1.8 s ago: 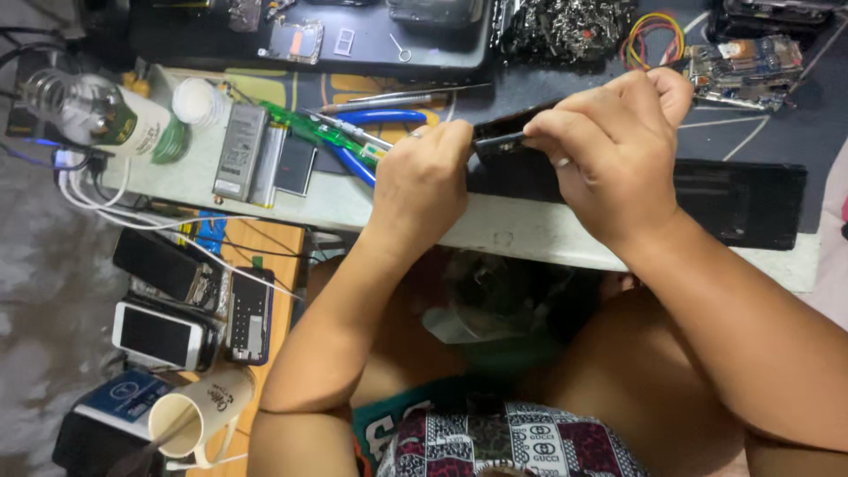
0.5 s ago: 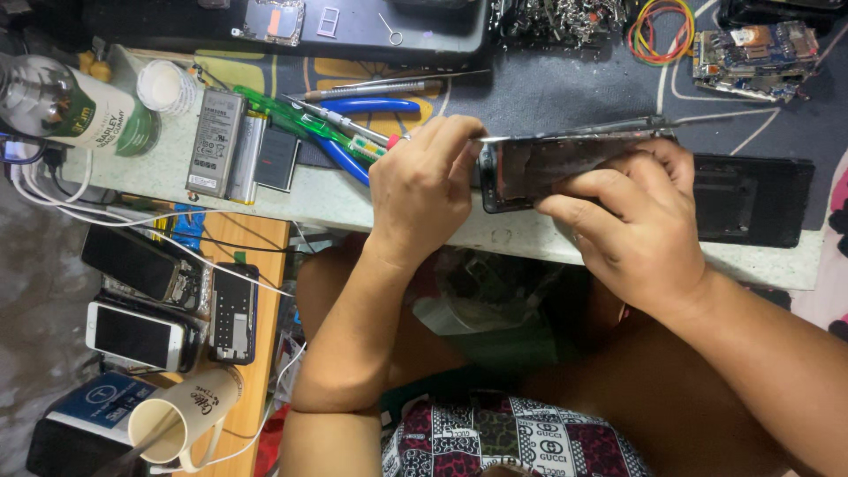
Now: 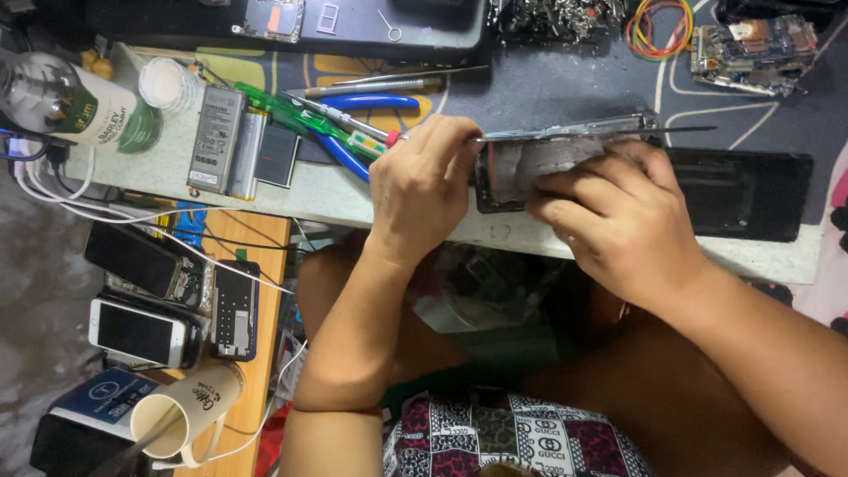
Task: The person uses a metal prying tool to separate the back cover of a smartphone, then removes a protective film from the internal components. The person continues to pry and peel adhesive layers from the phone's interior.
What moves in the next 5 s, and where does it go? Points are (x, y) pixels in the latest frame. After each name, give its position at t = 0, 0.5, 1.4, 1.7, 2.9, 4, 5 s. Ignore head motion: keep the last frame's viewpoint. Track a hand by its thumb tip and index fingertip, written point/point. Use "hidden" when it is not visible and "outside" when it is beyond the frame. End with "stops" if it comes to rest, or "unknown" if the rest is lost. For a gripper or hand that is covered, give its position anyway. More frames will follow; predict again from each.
phone display panel with orange flex cable: (567, 130) (560, 131) (580, 106) (579, 100) (562, 176) (505, 179) (698, 86)
translucent plastic pry card: hidden hidden (458, 153) (457, 156) (436, 163) (461, 125) (447, 126)
left hand: (477, 137)/(472, 133) (472, 138)/(467, 131) (461, 150)/(443, 124) (461, 152)/(442, 127) (432, 157)/(409, 153) (460, 149)/(469, 126) (453, 137)/(459, 115)
right hand: (564, 225)/(544, 211) (739, 117)/(786, 84) (654, 96)/(667, 72) (660, 81)/(673, 58) (600, 239)/(601, 158) (496, 209)/(501, 148) (766, 13)/outside

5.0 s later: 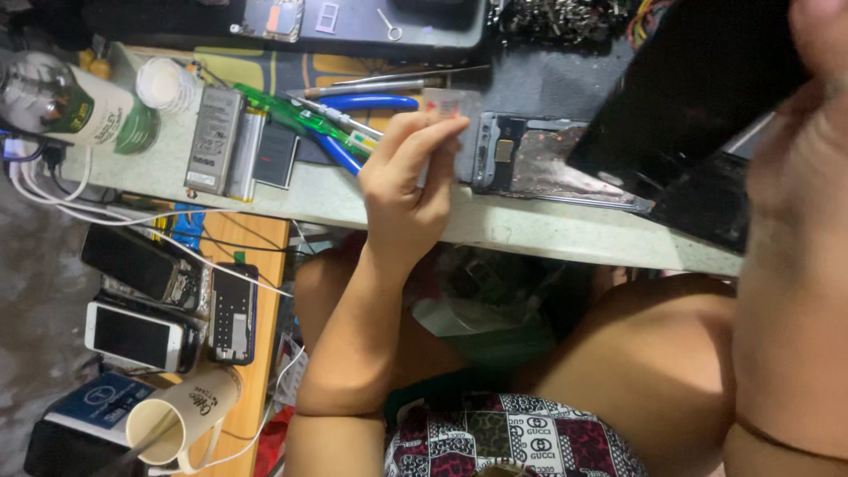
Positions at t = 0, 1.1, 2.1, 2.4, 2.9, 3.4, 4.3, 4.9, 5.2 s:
phone display panel with orange flex cable: (700, 86) (574, 52) (510, 39) (497, 50) (568, 113) (594, 81) (556, 123) (583, 23) (569, 24)
translucent plastic pry card: (450, 126) (487, 67) (446, 53) (434, 49) (491, 75) (490, 143) (475, 146) (496, 168) (477, 72)
left hand: (456, 137)/(462, 115) (509, 108)/(513, 91) (469, 81)/(483, 85) (447, 82)/(464, 89) (480, 92)/(492, 102) (468, 84)/(504, 100) (453, 81)/(491, 98) (504, 113)/(513, 123) (485, 101)/(500, 110)
right hand: (767, 14)/outside (660, 7)/outside outside (757, 8)/(760, 33) (685, 50)/(678, 43) (688, 60)/(686, 36) (611, 96)/(597, 76) (635, 51)/(626, 39) (630, 46)/(617, 38)

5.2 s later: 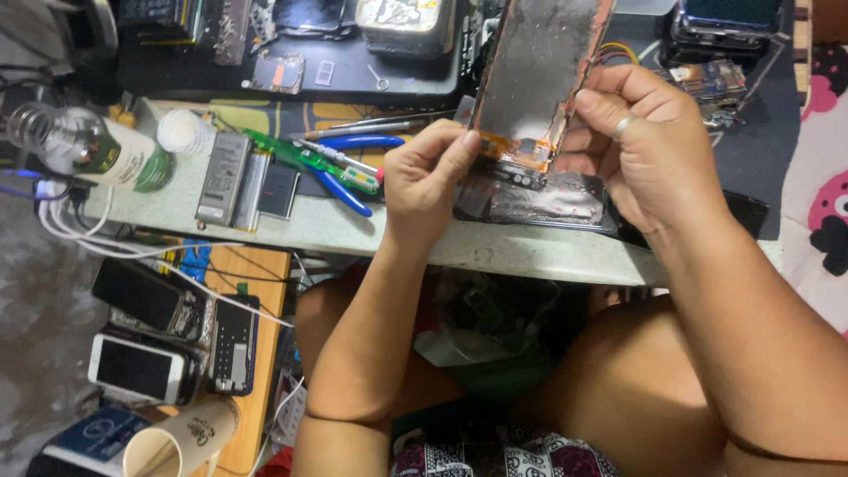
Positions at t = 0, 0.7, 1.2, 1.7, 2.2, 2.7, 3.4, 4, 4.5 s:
phone display panel with orange flex cable: (539, 77) (276, 6) hidden hidden hidden hidden hidden hidden hidden
gray phone midframe: (537, 203) (537, 203) (537, 203) (537, 203) (531, 182) (535, 185) (525, 171) stops
translucent plastic pry card: (464, 114) (248, 48) (247, 51) (246, 54) (460, 170) (465, 169) (502, 212) (511, 225) (520, 223)
left hand: (471, 137)/(484, 145) outside/(235, 14) unknown
right hand: (589, 94)/(578, 88) (570, 122)/(598, 58) (602, 131)/(609, 100) (594, 196)/(594, 138) (571, 227)/(568, 161) (577, 231)/(570, 157) (568, 230)/(554, 158) (557, 229)/(544, 159) (562, 226)/(547, 165)

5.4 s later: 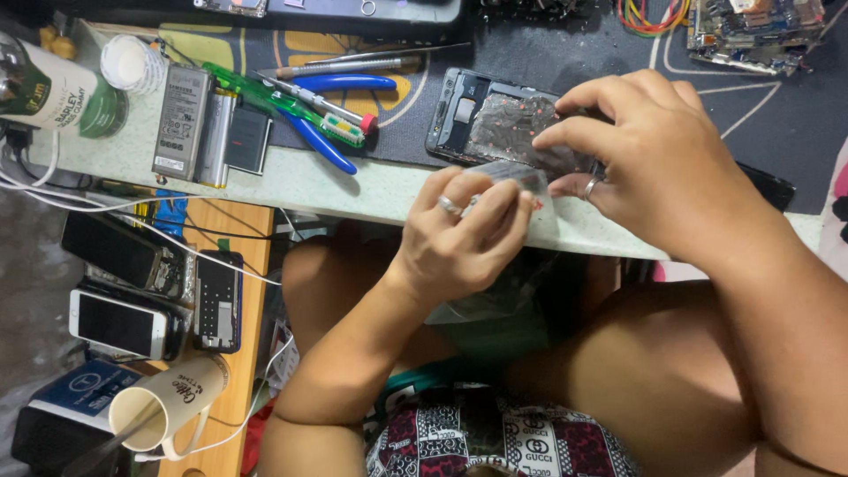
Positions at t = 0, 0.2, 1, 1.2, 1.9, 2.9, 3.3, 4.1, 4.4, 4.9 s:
gray phone midframe: (519, 130) (521, 132) (520, 129) (522, 129) (520, 130) (520, 131) (515, 133) (499, 128) stops
translucent plastic pry card: (514, 196) (528, 205) (547, 180) (547, 180) (536, 182) (563, 182) (547, 191) (498, 188) (494, 187) (486, 179)
left hand: (515, 214)/(525, 199) (511, 208)/(520, 193) (531, 191)/(532, 173) (533, 189)/(531, 173) (523, 199)/(530, 184) (551, 201)/(551, 198) (537, 212)/(533, 208) (476, 202)/(485, 178) (477, 208)/(484, 179) (469, 210)/(486, 177)
right hand: (557, 195)/(548, 144) (559, 196)/(546, 143) (566, 201)/(547, 121) (569, 200)/(552, 114) (594, 200)/(569, 120) (595, 199)/(571, 110) (594, 205)/(576, 133) (531, 189)/(522, 129) (529, 187)/(521, 130) (519, 179)/(520, 135)

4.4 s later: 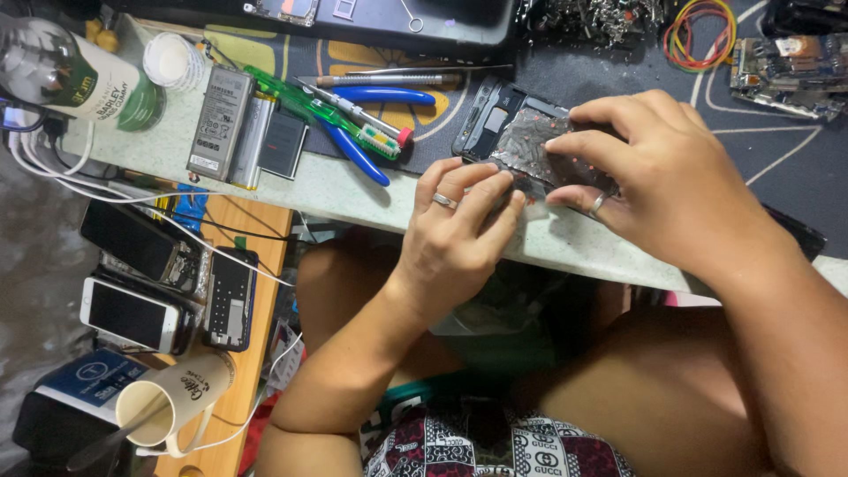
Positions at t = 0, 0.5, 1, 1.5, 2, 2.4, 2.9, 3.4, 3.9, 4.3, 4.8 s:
translucent plastic pry card: (527, 201) (520, 193) (521, 198) (520, 195) (521, 188) (512, 187) (502, 185) (510, 197) (510, 200) (511, 207) (511, 179)
gray and copper foil film: (535, 148) (535, 148) (535, 148) (535, 148) hidden hidden hidden (554, 130) (569, 143) (550, 144) (526, 131)
left hand: (509, 220)/(518, 192) (501, 222)/(521, 191) (495, 208)/(511, 189) (495, 203)/(506, 187) (492, 202)/(509, 185) (488, 194)/(509, 185) (488, 185)/(501, 184) (488, 186)/(499, 185) (484, 186)/(495, 188) (484, 188)/(495, 186) (484, 190)/(500, 180)
right hand: (561, 203)/(559, 148) (552, 194)/(556, 152) (562, 187)/(569, 169) (567, 180)/(567, 174) (522, 169)/(523, 133) (521, 161)/(524, 140) (522, 143)/(523, 122) (547, 112)/(563, 115) (560, 110)/(559, 100) (524, 178)/(541, 115) (536, 157)/(537, 128)

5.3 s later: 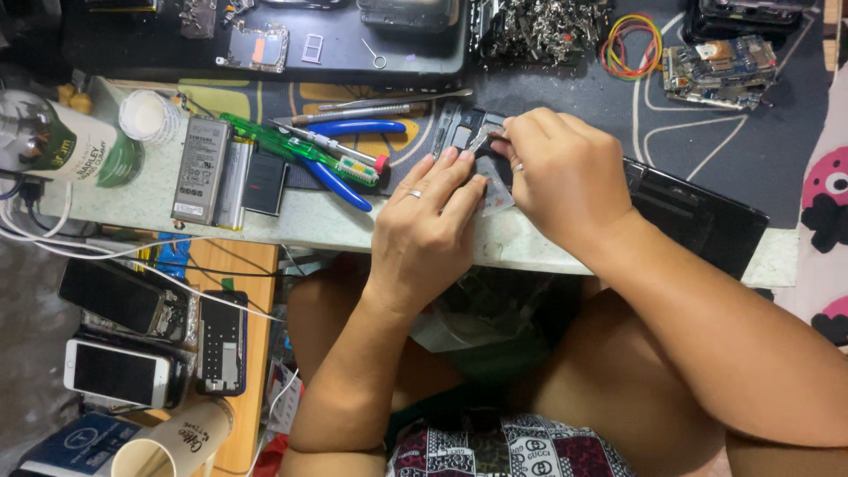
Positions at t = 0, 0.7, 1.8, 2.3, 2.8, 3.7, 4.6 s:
translucent plastic pry card: (493, 191) (490, 188) (489, 197) (484, 193) (470, 189) (530, 133) (534, 146)
gray and copper foil film: (501, 143) (506, 135) (553, 140) (560, 138) (572, 140) (557, 145) (550, 160)
left hand: (478, 194)/(479, 175) (466, 198)/(476, 176) (462, 201)/(471, 178) (465, 200)/(471, 180) (459, 195)/(464, 178) (515, 170)/(529, 130) (521, 165)/(515, 137)
right hand: (505, 145)/(511, 138) (505, 128)/(514, 130) (560, 101)/(557, 117) (574, 104)/(583, 115) (601, 136)/(577, 94) (559, 140)/(553, 113) (563, 148)/(571, 152)

